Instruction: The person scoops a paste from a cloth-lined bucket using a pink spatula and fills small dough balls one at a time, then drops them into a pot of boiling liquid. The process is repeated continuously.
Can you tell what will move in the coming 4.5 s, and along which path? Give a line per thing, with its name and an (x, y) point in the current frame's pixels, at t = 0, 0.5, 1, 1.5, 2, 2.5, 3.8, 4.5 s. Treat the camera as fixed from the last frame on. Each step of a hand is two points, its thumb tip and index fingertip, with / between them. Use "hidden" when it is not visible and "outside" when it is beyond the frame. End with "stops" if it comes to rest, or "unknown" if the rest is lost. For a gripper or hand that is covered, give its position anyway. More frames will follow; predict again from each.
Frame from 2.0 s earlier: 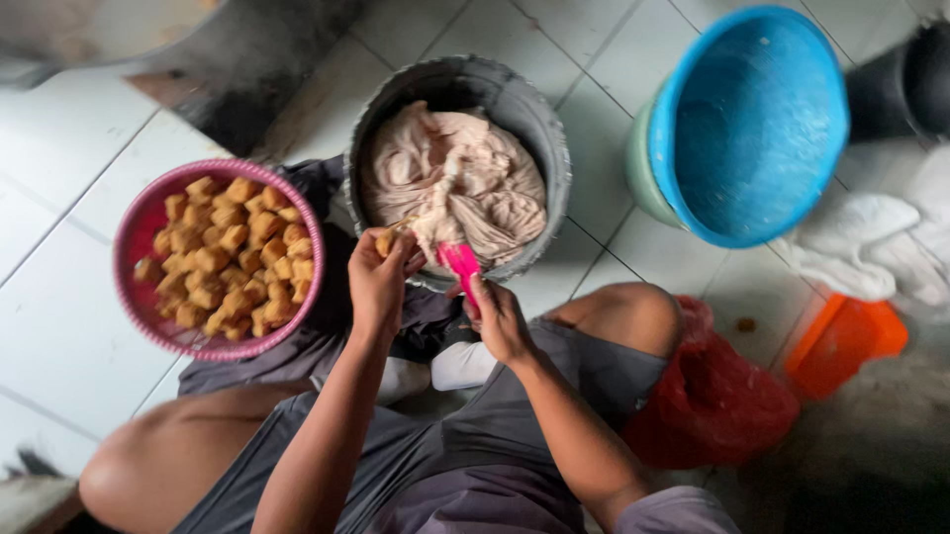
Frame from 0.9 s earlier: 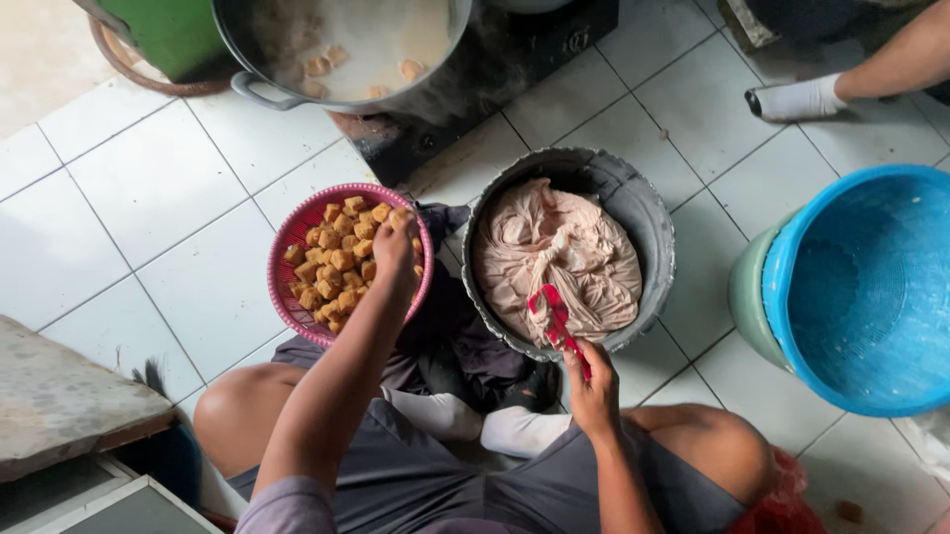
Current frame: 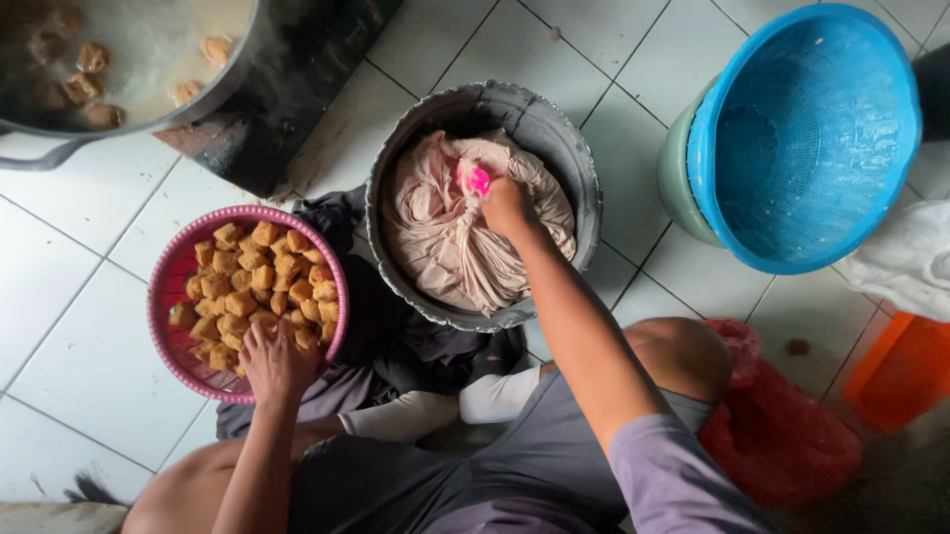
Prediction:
pink plastic spatula: (481, 182) (459, 186) (459, 259) (526, 268) (527, 264) (510, 291) (495, 304) (519, 302)
golden dough ball: hidden hidden (393, 301) (482, 305) (484, 301) (462, 260) (422, 300) (140, 139)
left hand: (311, 341)/(282, 321) (314, 370)/(296, 366) (372, 306)/(383, 289) (469, 298)/(479, 284) (476, 308)/(483, 300) (467, 280)/(453, 271) (420, 305)/(426, 280) (137, 165)/(115, 174)
right hand: (489, 193)/(490, 186) (464, 195)/(455, 203) (440, 302)/(439, 295) (489, 311)/(491, 296) (500, 298)/(498, 291) (519, 311)/(499, 306) (512, 331)/(496, 309) (524, 315)/(502, 314)

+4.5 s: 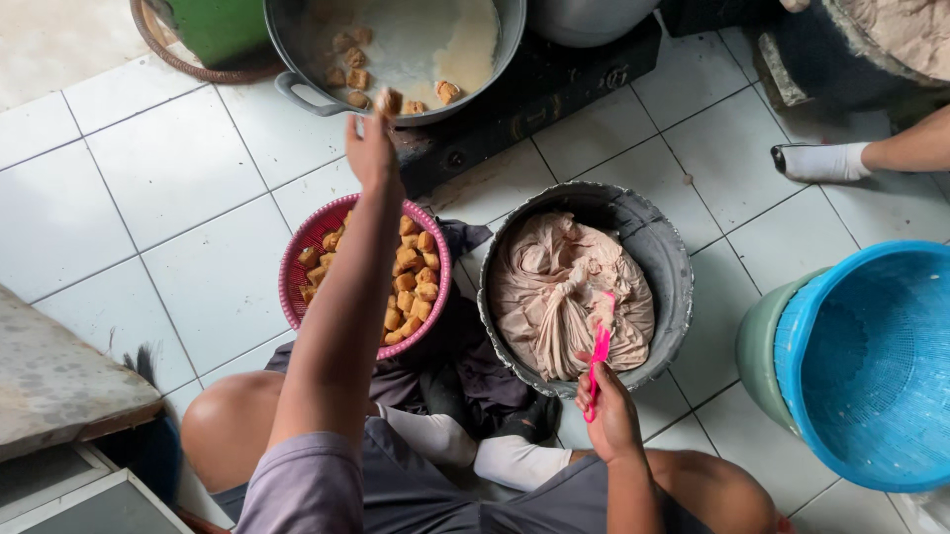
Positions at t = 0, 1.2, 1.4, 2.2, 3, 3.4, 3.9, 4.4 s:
pink plastic spatula: (600, 353) (626, 335) (615, 329) (610, 321) (586, 323) (610, 326) (604, 332) (590, 344)
golden dough ball: hidden hidden (496, 291) (549, 333) (564, 304) (548, 294) (551, 308) (539, 282)
left hand: (379, 117)/(355, 117) (403, 282)/(401, 279) (487, 293)/(489, 284) (541, 327)/(542, 303) (573, 314)/(570, 291) (535, 305)/(558, 281) (558, 330)/(563, 303) (533, 298)/(544, 277)
right hand: (600, 365)/(578, 357) (615, 353)/(596, 344) (589, 351)/(578, 344) (565, 340)/(572, 337) (589, 344)/(565, 332) (620, 353)/(616, 338) (620, 352)/(623, 334) (611, 368)/(613, 350)

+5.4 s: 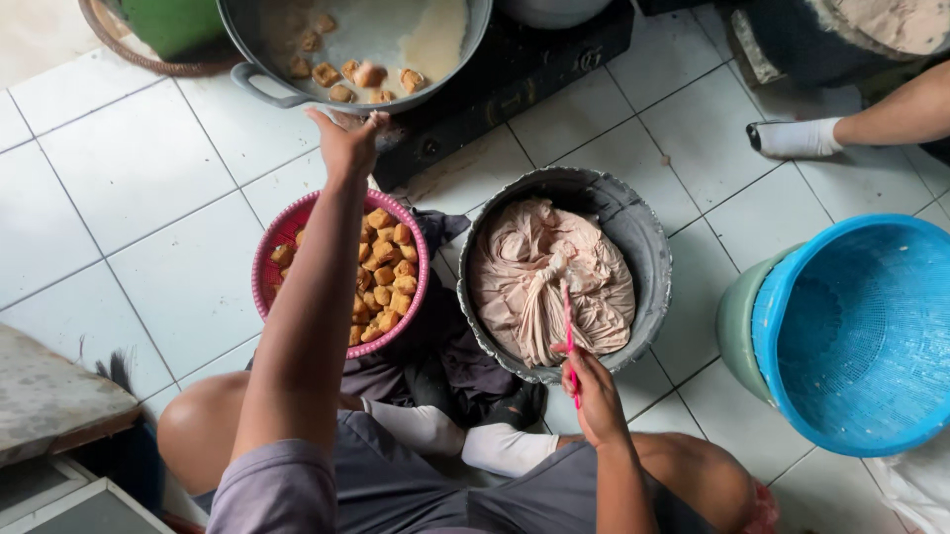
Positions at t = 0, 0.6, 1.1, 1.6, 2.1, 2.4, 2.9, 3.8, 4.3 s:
pink plastic spatula: (568, 338) (572, 233) (551, 229) (576, 282) (591, 312) (592, 306) (568, 338) (588, 361) (558, 339)
golden dough ball: hidden hidden (355, 281) (514, 312) (547, 337) (546, 339) (541, 300) (517, 286) (537, 290)
left hand: (380, 117)/(306, 111) (371, 278)/(353, 260) (356, 274)/(355, 273) (511, 312)/(515, 303) (551, 334)/(551, 312) (546, 342)/(550, 337) (539, 317)/(541, 285) (516, 309)/(522, 283) (541, 311)/(534, 286)
right hand: (575, 355)/(553, 351) (580, 251)/(581, 249) (553, 226)/(546, 243) (549, 306)/(551, 305) (547, 361)/(560, 338) (562, 338)/(560, 340) (581, 362)/(562, 359) (609, 382)/(614, 370) (573, 359)/(558, 362)

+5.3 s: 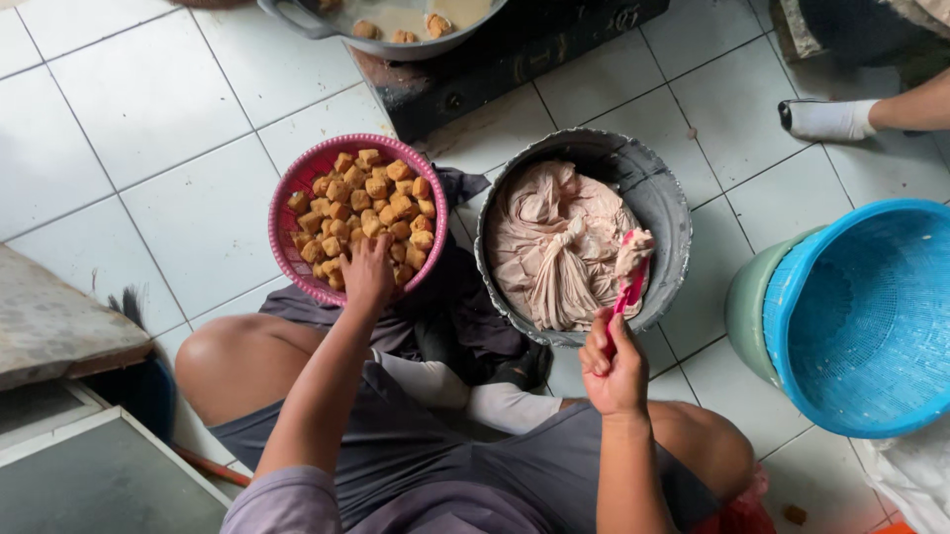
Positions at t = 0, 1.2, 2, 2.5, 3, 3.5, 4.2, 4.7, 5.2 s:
pink plastic spatula: (631, 288) (611, 304) (583, 292) (611, 290) (617, 277) (634, 271) (612, 276) (578, 292) (582, 296)
golden dough ball: hidden (555, 312) (557, 273) (563, 257) (557, 267) (540, 235) (595, 238) (566, 198) (350, 39)
left hand: (388, 262)/(384, 238) (557, 313)/(544, 323) (557, 282)/(556, 270) (549, 276)/(562, 246) (567, 287)/(566, 247) (546, 235)/(557, 208) (578, 255)/(612, 181) (570, 218)/(559, 157) (348, 57)/(307, 49)
right hand: (623, 316)/(601, 315) (558, 328)/(563, 315) (583, 319)/(563, 310) (625, 317)/(623, 305) (647, 300)/(648, 277) (648, 296)/(650, 281) (627, 307)/(612, 295) (584, 299)/(563, 298) (585, 314)/(562, 312)

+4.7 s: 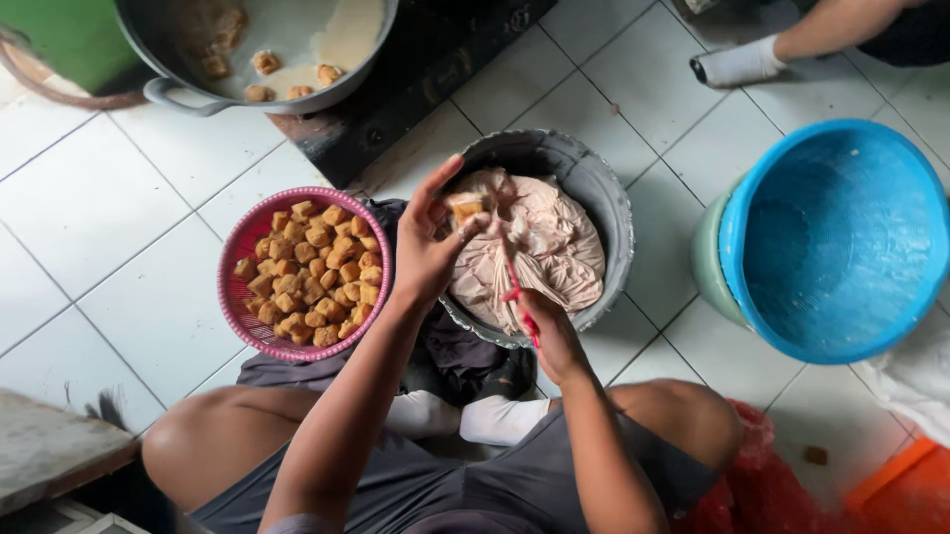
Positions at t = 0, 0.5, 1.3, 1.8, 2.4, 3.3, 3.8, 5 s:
pink plastic spatula: (515, 289) (527, 292) (571, 293) (551, 270) (540, 280) (547, 278) (527, 293) (549, 275)
golden dough ball: (466, 208) (242, 119) hidden hidden hidden hidden hidden hidden
golden dough ball: hidden hidden hidden (499, 293) (485, 270) (459, 253) (474, 277) (446, 245)
left hand: (474, 224)/(449, 172) (243, 135)/(206, 138) (348, 304)/(336, 289) (499, 302)/(493, 292) (474, 269)/(478, 269) (459, 266)/(462, 235) (468, 283)/(483, 251) (450, 255)/(443, 230)
right hand: (521, 295)/(504, 299) (534, 308)/(514, 312) (560, 317)/(544, 314) (509, 299)/(513, 296) (536, 300)/(503, 308) (549, 313)/(548, 320) (544, 319)/(539, 304) (556, 297)/(558, 283)

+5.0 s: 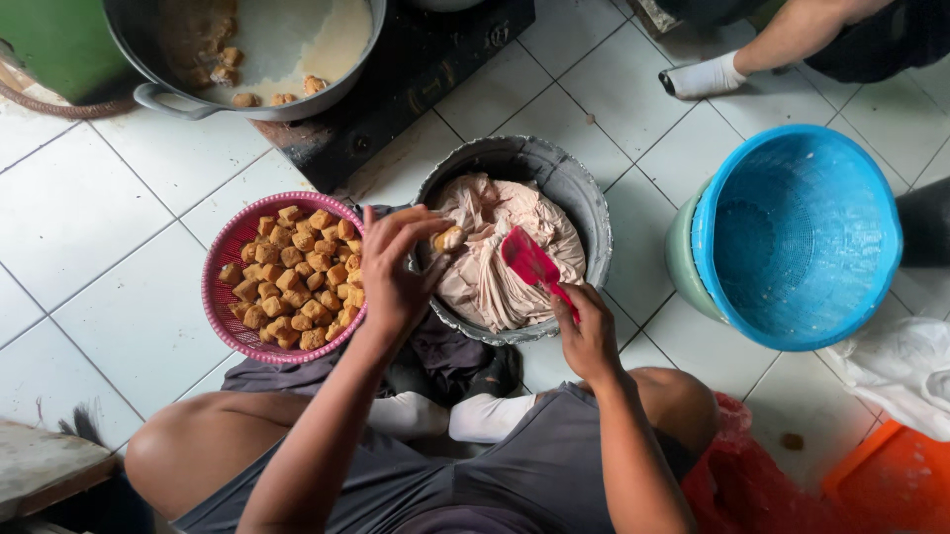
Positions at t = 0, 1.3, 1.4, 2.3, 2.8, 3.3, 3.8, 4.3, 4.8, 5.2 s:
pink plastic spatula: (543, 273) (540, 294) (537, 288) (517, 215) (516, 205) (535, 256) (536, 268) (536, 265) (527, 299) (531, 255)
golden dough ball: (447, 239) (269, 124) (230, 89) hidden hidden hidden hidden hidden hidden hidden
golden dough ball: hidden hidden hidden hidden (321, 267) (498, 288) (518, 302) (508, 296) (468, 276) (472, 273)
left hand: (450, 250)/(444, 224) (267, 148)/(276, 142) (252, 146)/(247, 138) (345, 294)/(337, 278) (327, 272)/(326, 264) (485, 286)/(502, 276) (523, 315)/(515, 289) (493, 294)/(505, 295) (459, 259)/(469, 265) (472, 276)/(472, 279)
right hand: (550, 294)/(551, 282) (545, 316)/(524, 321) (545, 312)/(523, 318) (521, 220)/(525, 226) (523, 218)/(510, 217) (520, 300)/(516, 294) (521, 309)/(520, 306) (529, 301)/(523, 299) (544, 319)/(512, 330) (507, 294)/(505, 288)

